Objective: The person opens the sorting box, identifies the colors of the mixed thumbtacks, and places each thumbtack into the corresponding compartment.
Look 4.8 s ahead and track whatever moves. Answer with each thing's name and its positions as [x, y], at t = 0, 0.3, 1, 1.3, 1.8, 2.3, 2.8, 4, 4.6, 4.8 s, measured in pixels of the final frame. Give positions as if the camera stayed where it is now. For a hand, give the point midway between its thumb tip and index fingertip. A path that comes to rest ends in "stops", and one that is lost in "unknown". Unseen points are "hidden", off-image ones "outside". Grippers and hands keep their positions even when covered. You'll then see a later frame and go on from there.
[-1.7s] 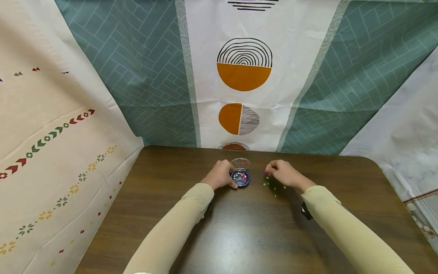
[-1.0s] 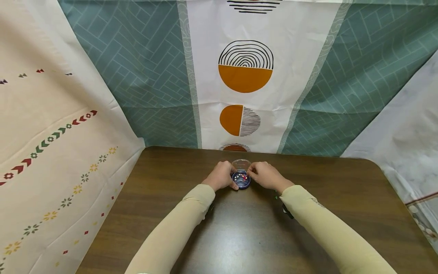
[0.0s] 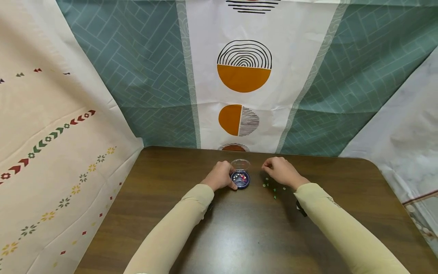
green thumbtack: [267, 179] [267, 179] [267, 179] [267, 179] [266, 179] [267, 178] [267, 177] [241, 180] stops
right hand: [260, 169] [268, 176] [267, 180] [266, 180] [266, 180] [266, 179] [265, 176] [239, 182] stops

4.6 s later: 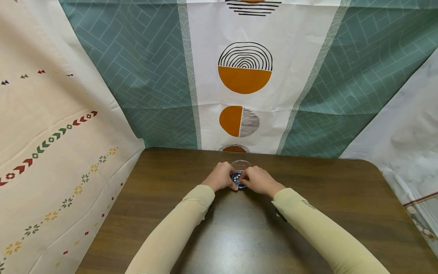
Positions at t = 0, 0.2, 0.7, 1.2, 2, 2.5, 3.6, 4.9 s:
right hand: [238, 183] [238, 183] [250, 172] [267, 179] [269, 186] [268, 186] [268, 184] [266, 182]

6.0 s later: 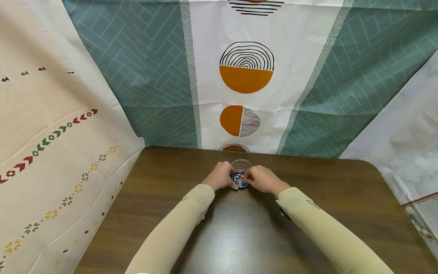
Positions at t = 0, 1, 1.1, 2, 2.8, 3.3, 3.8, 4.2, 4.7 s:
light green thumbtack: [265, 186] [265, 186] [265, 186] [264, 186] [262, 181] [250, 176] [242, 180] stops
right hand: [243, 182] [256, 174] [260, 175] [264, 187] [261, 181] [248, 177] [239, 181] stops

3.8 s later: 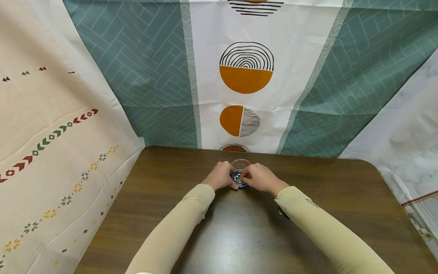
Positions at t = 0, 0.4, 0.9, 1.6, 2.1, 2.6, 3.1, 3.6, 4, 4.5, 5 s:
green thumbtack: [275, 190] [275, 190] [275, 190] [275, 190] [275, 189] [275, 191] [273, 191] [272, 193] [272, 193] [270, 189] [263, 180]
right hand: [239, 180] [237, 182] [240, 182] [266, 180] [276, 189] [275, 192] [274, 193] [272, 195] [272, 196] [270, 190] [263, 181]

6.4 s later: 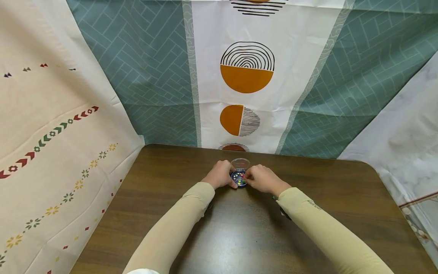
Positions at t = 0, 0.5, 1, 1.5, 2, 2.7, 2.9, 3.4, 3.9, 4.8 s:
green thumbtack: [274, 197] [274, 197] [274, 197] [274, 199] [274, 199] [272, 194] [268, 188] [256, 173] [247, 171] [242, 178]
right hand: [243, 182] [243, 181] [267, 185] [273, 199] [273, 200] [271, 196] [268, 190] [255, 175] [247, 174] [240, 180]

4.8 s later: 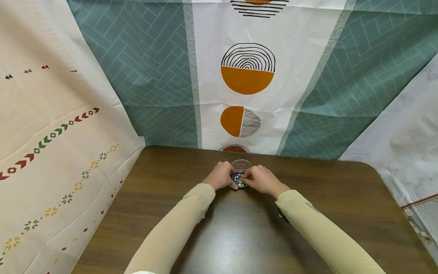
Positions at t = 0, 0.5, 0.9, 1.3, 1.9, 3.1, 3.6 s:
green thumbtack: hidden hidden [284, 190] [284, 190] [284, 190] [276, 183] [262, 177]
right hand: [241, 182] [242, 182] [258, 177] [281, 185] [284, 190] [275, 183] [261, 176]

